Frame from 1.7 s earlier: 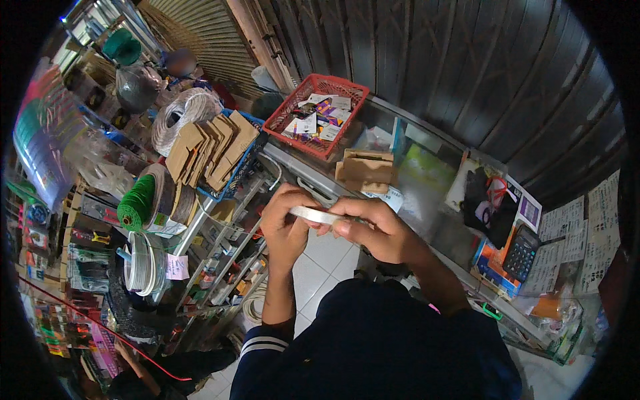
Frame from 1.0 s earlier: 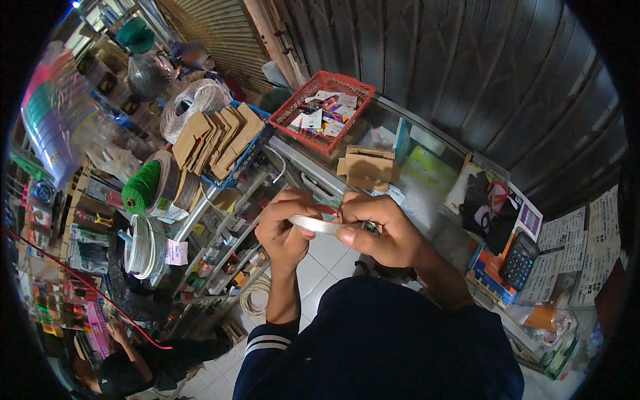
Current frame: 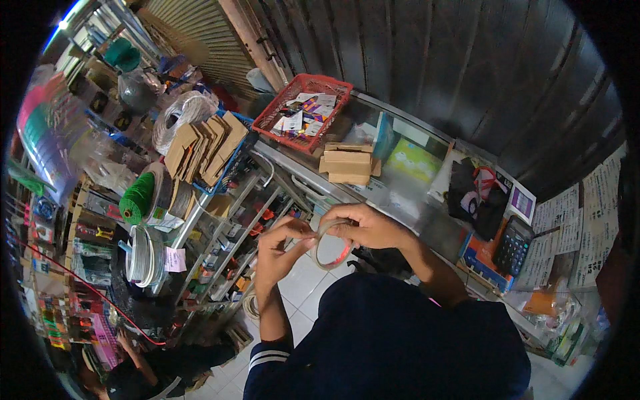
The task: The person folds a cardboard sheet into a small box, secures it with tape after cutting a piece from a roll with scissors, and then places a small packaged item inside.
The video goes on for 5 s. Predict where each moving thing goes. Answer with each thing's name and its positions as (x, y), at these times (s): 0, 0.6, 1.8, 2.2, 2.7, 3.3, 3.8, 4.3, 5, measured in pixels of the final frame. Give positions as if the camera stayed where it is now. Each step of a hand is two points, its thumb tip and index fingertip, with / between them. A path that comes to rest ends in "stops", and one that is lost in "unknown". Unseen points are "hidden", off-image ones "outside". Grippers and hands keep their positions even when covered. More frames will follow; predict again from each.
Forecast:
roll of clear tape: (332, 244) (360, 268) (366, 303) (369, 305) (372, 307) (374, 307) (375, 301) (373, 300) (343, 266)
left hand: (314, 243)/(311, 238) (342, 250)/(338, 249) (359, 288)/(352, 283) (368, 291)/(360, 264) (371, 290)/(368, 288) (373, 293)/(369, 289) (377, 321)/(376, 282) (376, 320)/(375, 282) (352, 286)/(339, 246)
right hand: (328, 230)/(319, 228) (353, 251)/(345, 252) (364, 299)/(357, 289) (366, 300)/(362, 289) (368, 298)/(361, 288) (457, 217)/(458, 211) (474, 204)/(481, 196) (470, 205)/(480, 192) (468, 199)/(473, 178)

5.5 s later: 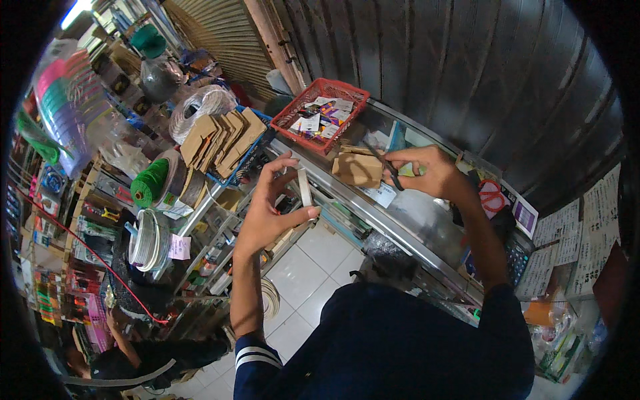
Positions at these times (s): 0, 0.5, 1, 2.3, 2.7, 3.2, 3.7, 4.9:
roll of clear tape: (304, 190) (309, 207) (315, 214) (324, 217) (312, 202) (295, 192) (295, 196) (339, 195)
black-handled scissors: (385, 165) (346, 180) (337, 187) (351, 186) (425, 164) (440, 183) (437, 184) (435, 182)
left hand: (316, 214)/(295, 161) (322, 232)/(306, 170) (326, 239)/(318, 179) (333, 247)/(323, 177) (327, 231)/(290, 161) (319, 215)/(270, 157) (317, 218)/(267, 165) (357, 221)/(317, 163)
right hand: (401, 183)/(387, 159) (370, 207)/(356, 171) (365, 214)/(349, 180) (373, 216)/(357, 180) (425, 179)/(432, 156) (445, 189)/(449, 187) (441, 195)/(440, 194) (355, 215)/(353, 203)

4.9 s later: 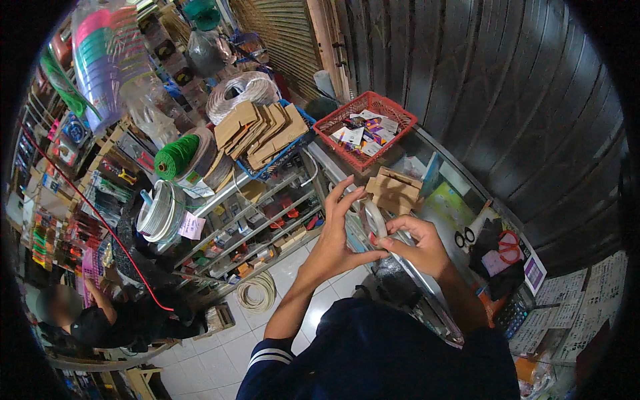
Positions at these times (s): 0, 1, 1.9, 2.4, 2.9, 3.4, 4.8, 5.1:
roll of clear tape: (373, 222) (437, 247) hidden hidden (445, 246) stops
left hand: (382, 250)/(360, 187) (287, 196)/(341, 170) (387, 255)/(401, 220) (408, 244)/(394, 202) (398, 211)/(390, 179) (394, 217)/(399, 193) (394, 214)/(393, 198) (396, 214)/(394, 198)
right hand: (383, 244)/(382, 231) (432, 244)/(435, 233) (418, 227)/(416, 209) (419, 203)/(425, 188) (409, 196)/(422, 181) (411, 199)/(419, 194) (415, 199)/(420, 193) (423, 208)/(415, 200)

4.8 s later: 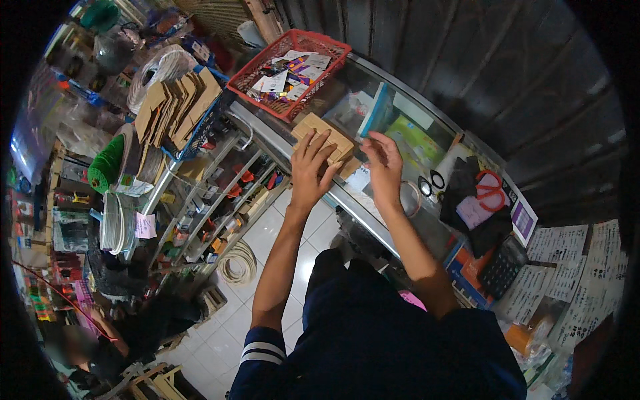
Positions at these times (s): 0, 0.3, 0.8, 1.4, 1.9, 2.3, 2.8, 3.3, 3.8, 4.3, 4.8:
right hand: (361, 143)/(368, 134) (371, 155)/(362, 144) (379, 146)/(361, 145) (364, 140)/(352, 140) (356, 151)/(357, 155) (348, 155)/(346, 158) (348, 152)/(346, 158) (347, 152)/(347, 161) (347, 154)/(346, 161) (348, 154)/(346, 161) (359, 156)/(360, 153)

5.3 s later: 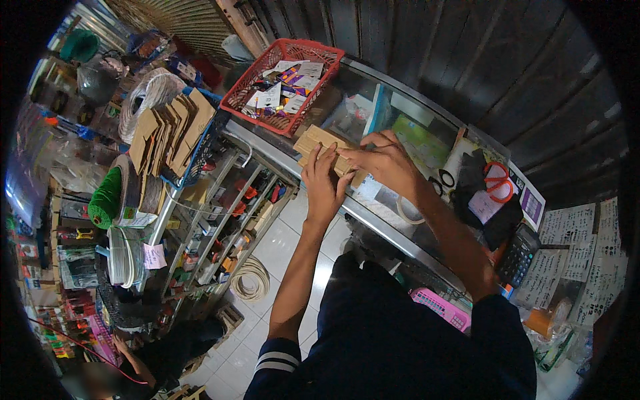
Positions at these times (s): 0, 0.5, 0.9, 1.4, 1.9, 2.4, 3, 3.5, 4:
small folded cardboard box: (328, 153) (330, 152) (329, 152) (329, 152) (330, 153) (329, 152) (340, 155) (338, 151) (347, 153)
left hand: (352, 173)/(334, 153) (353, 173)/(336, 153) (353, 174)/(336, 155) (351, 175)/(335, 154) (350, 173)/(333, 154) (353, 173)/(337, 151) (352, 179)/(350, 154) (338, 179)/(343, 159) (339, 177)/(346, 159)
right hand: (360, 162)/(347, 153) (360, 162)/(345, 149) (359, 167)/(342, 153) (366, 168)/(343, 145) (369, 165)/(342, 147) (361, 169)/(336, 153) (374, 164)/(361, 127) (364, 162)/(361, 133) (357, 187)/(365, 147)

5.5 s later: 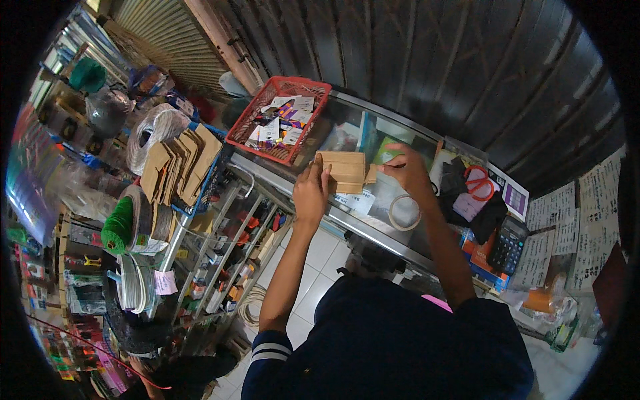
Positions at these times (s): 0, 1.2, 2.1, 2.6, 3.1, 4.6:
roll of clear tape: (405, 212) (405, 212) (405, 212) (405, 214) (372, 216) (352, 262)
black-handled scissors: (431, 187) (410, 173) (419, 186) stops
left hand: (328, 169)/(318, 156) (340, 154)/(336, 138) (340, 156)/(333, 137) (343, 154)/(330, 131) (364, 221)/(360, 189) (346, 249)/(346, 252)
right hand: (380, 169)/(386, 148) (399, 174)/(401, 159) (444, 188)/(447, 175) (398, 231)/(402, 223) (379, 232)/(379, 222) (357, 276)/(357, 271)

